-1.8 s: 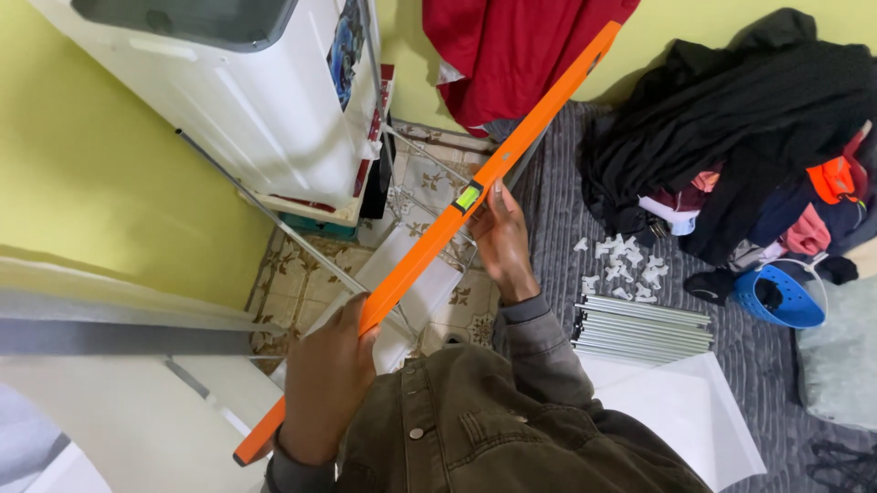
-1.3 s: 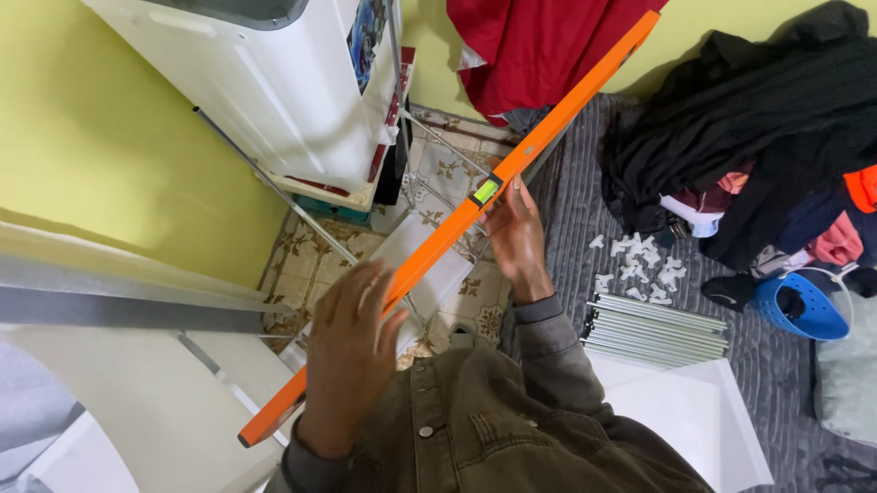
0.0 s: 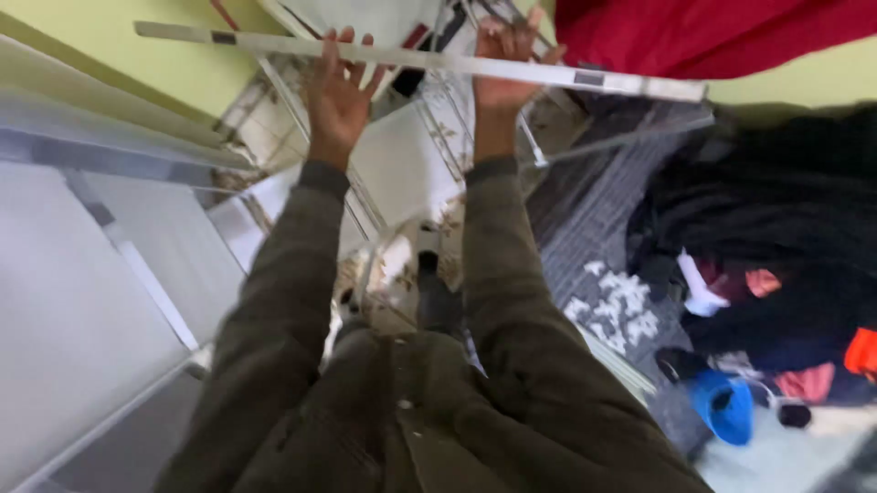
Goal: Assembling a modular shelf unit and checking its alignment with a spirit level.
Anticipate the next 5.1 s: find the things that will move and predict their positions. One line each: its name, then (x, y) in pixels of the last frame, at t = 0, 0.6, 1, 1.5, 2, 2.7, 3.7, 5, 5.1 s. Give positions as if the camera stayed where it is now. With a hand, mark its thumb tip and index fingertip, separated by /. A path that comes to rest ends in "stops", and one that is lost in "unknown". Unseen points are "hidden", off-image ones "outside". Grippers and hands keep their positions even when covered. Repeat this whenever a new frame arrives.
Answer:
long orange spirit level: (432, 62) (423, 277) (448, 288) (452, 282) (443, 268) (450, 253) (497, 242) (521, 219) (515, 217)
left hand: (324, 110)/(332, 82) (358, 296)/(365, 272) (389, 332)/(394, 301) (383, 334)/(395, 301) (374, 332)/(382, 292) (368, 323)/(375, 281) (399, 318)/(391, 281) (401, 317)/(396, 303) (397, 319)/(395, 306)
right hand: (520, 231)/(505, 236) (513, 243)/(505, 239) (523, 241)/(514, 239) (475, 316)/(466, 299) (451, 301)/(449, 290) (436, 332)/(437, 322) (545, 233)/(526, 221) (576, 208)/(543, 177) (570, 205)/(539, 175)

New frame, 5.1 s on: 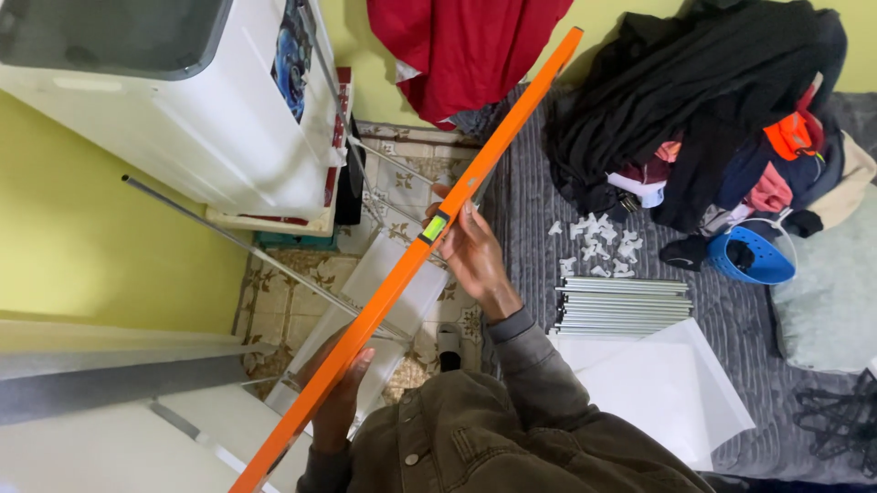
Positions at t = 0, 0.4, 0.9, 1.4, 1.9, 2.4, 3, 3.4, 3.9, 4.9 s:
long orange spirit level: (434, 230) (433, 236) (436, 239) (434, 244) (481, 298) (516, 341) (547, 347) (539, 383) (555, 401) outside
left hand: (368, 359)/(363, 348) (368, 355)/(356, 334) (369, 356)/(356, 330) (372, 362)/(360, 336) (382, 392)/(373, 358) (351, 421)/(357, 385) (371, 434)/(379, 395) (420, 441)/(434, 396) (385, 406)/(408, 373) (513, 387)/(514, 394)
right hand: (469, 202)/(436, 188) (467, 211)/(435, 194) (469, 215)/(438, 199) (466, 219)/(436, 205) (522, 280)/(497, 251) (583, 331)/(567, 308) (588, 330)/(569, 316) (575, 369)/(555, 360) (579, 398)/(567, 389) outside

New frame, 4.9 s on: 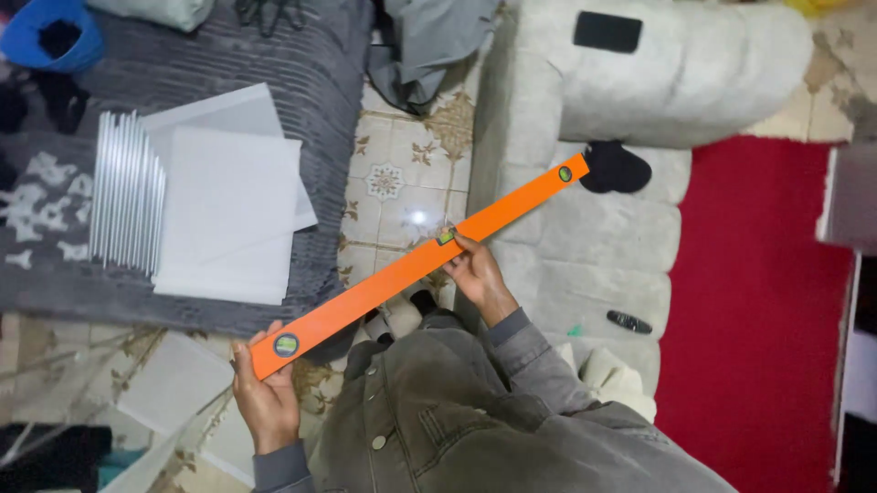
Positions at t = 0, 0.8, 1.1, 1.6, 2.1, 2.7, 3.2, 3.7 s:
long orange spirit level: (447, 245) (580, 343) (578, 333) (529, 260) (505, 227) (549, 220) (582, 214) (569, 220)
left hand: (235, 352)/(261, 336) (487, 326)/(492, 310) (490, 334)/(495, 317) (427, 265)/(431, 252) (403, 194)/(410, 189) (510, 149)/(515, 147) (557, 174)/(576, 164) (544, 168)/(560, 158)
right hand: (460, 236)/(454, 230) (513, 352)/(504, 332) (508, 359)/(500, 335) (470, 293)/(455, 276) (445, 227)/(427, 221) (502, 191)/(491, 184) (555, 192)/(549, 184) (567, 178)/(562, 174)

